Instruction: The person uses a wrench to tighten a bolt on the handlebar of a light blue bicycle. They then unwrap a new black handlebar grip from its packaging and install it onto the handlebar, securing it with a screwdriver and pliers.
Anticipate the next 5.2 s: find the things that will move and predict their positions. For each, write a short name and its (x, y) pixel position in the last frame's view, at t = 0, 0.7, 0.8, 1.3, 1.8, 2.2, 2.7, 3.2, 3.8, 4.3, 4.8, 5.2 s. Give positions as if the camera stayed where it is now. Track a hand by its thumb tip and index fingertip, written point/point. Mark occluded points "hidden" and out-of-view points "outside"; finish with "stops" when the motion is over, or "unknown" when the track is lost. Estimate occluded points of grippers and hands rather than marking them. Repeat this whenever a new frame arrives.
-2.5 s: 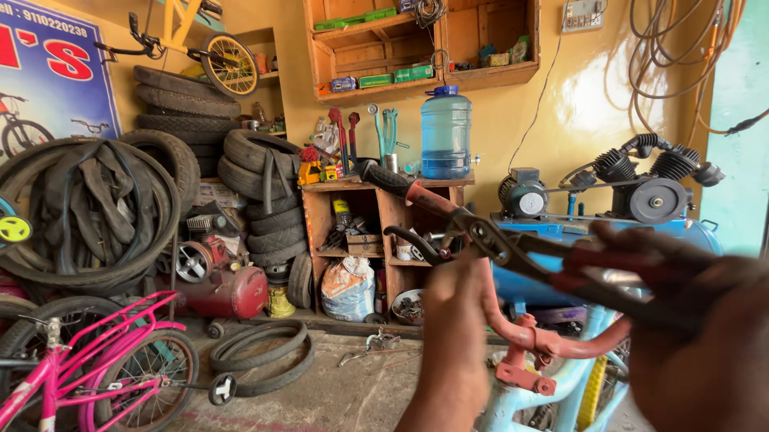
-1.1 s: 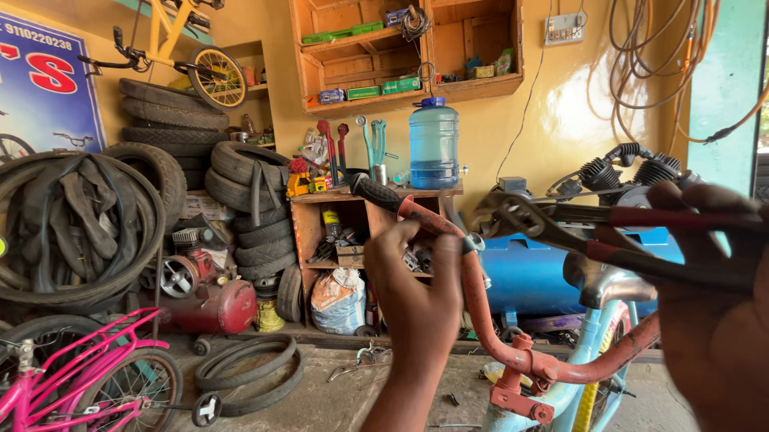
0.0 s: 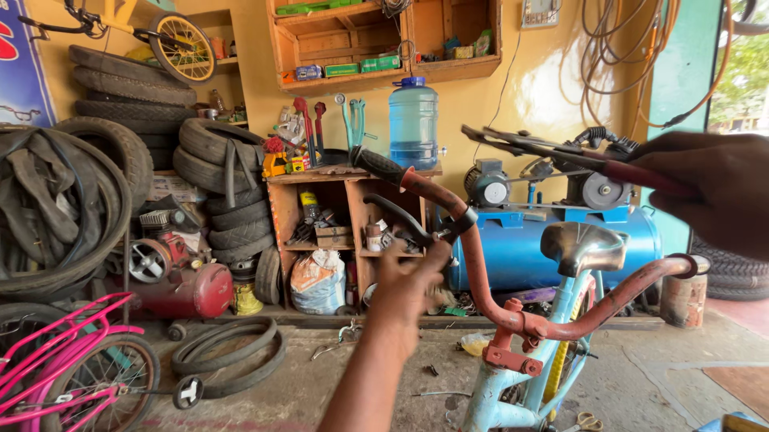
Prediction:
red-handled adjustable pliers: (571, 158) (531, 173) (530, 196) (470, 265) (444, 256) (442, 258) (440, 243) (432, 239) (423, 242) (423, 265) (405, 259) (390, 273)
black brake lever: (415, 228) (413, 206) (414, 205) (416, 208) (393, 192) (391, 194) (407, 198) (407, 198) (407, 198) (398, 172) (405, 179) (426, 180)
left hand: (444, 247)/(394, 237) (399, 182)/(429, 184) (405, 185)/(428, 183) (407, 184)/(421, 188) (411, 180)/(430, 191) (410, 178)/(430, 191) (463, 257)/(440, 240) (447, 266)/(430, 249) (445, 264)/(418, 249) (401, 175)/(411, 185) (400, 178)/(412, 185) (424, 200)/(422, 227)
right hand: (650, 198)/(615, 167) (552, 230)/(533, 232) (545, 248)/(516, 239) (505, 365)/(466, 278) (459, 320)/(424, 280) (446, 329)/(456, 238) (429, 340)/(417, 302) (405, 349)/(400, 348) (383, 345)/(388, 335) (391, 333)/(409, 301) (359, 350)/(393, 288) (344, 332)/(395, 286)

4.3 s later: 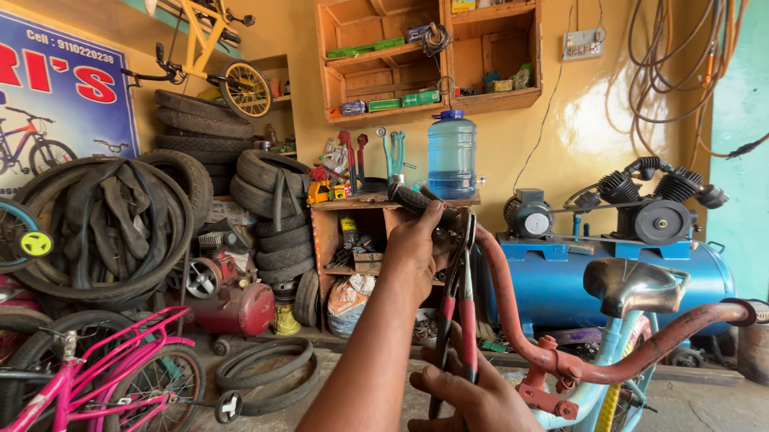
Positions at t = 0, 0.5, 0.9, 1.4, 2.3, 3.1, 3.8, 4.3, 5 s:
red-handled adjustable pliers: (458, 294) (440, 287) (425, 301) (422, 265) (417, 261) (409, 292) (511, 190) (495, 181) (503, 178)
black brake lever: (435, 202) (441, 208) (462, 210) (455, 207) (455, 207) (449, 209) (450, 208) (452, 205) (463, 199)
left hand: (438, 204)/(448, 214) (437, 207)/(448, 214) (460, 229)/(458, 256) (434, 276)/(429, 290) (436, 299)/(416, 298) (405, 219)/(425, 252) (437, 231)/(448, 243) (437, 238)/(448, 244) (447, 224)/(462, 228)
right hand: (424, 362)/(443, 330) (391, 376)/(428, 316) (378, 357)/(429, 314) (347, 339)/(392, 335) (336, 333)/(364, 335) (356, 358)/(418, 316) (488, 224)/(503, 221) (481, 222)/(492, 218) (489, 220)/(496, 212)

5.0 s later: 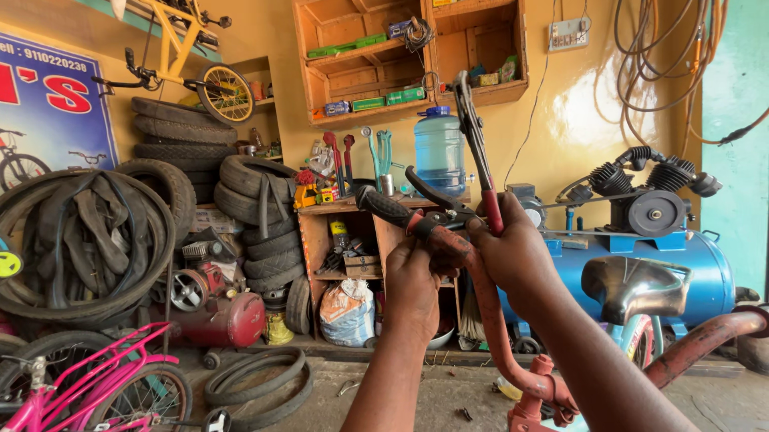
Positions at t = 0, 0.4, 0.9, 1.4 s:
red-handled adjustable pliers: (485, 178) (475, 172) (526, 192) (536, 272)
left hand: (428, 229)/(444, 232) (433, 217)/(446, 231) (420, 209)/(440, 228) (425, 211)/(436, 214)
right hand: (472, 222)/(479, 213) (471, 220)/(481, 211) (516, 243)/(527, 229) (562, 333)/(532, 295)

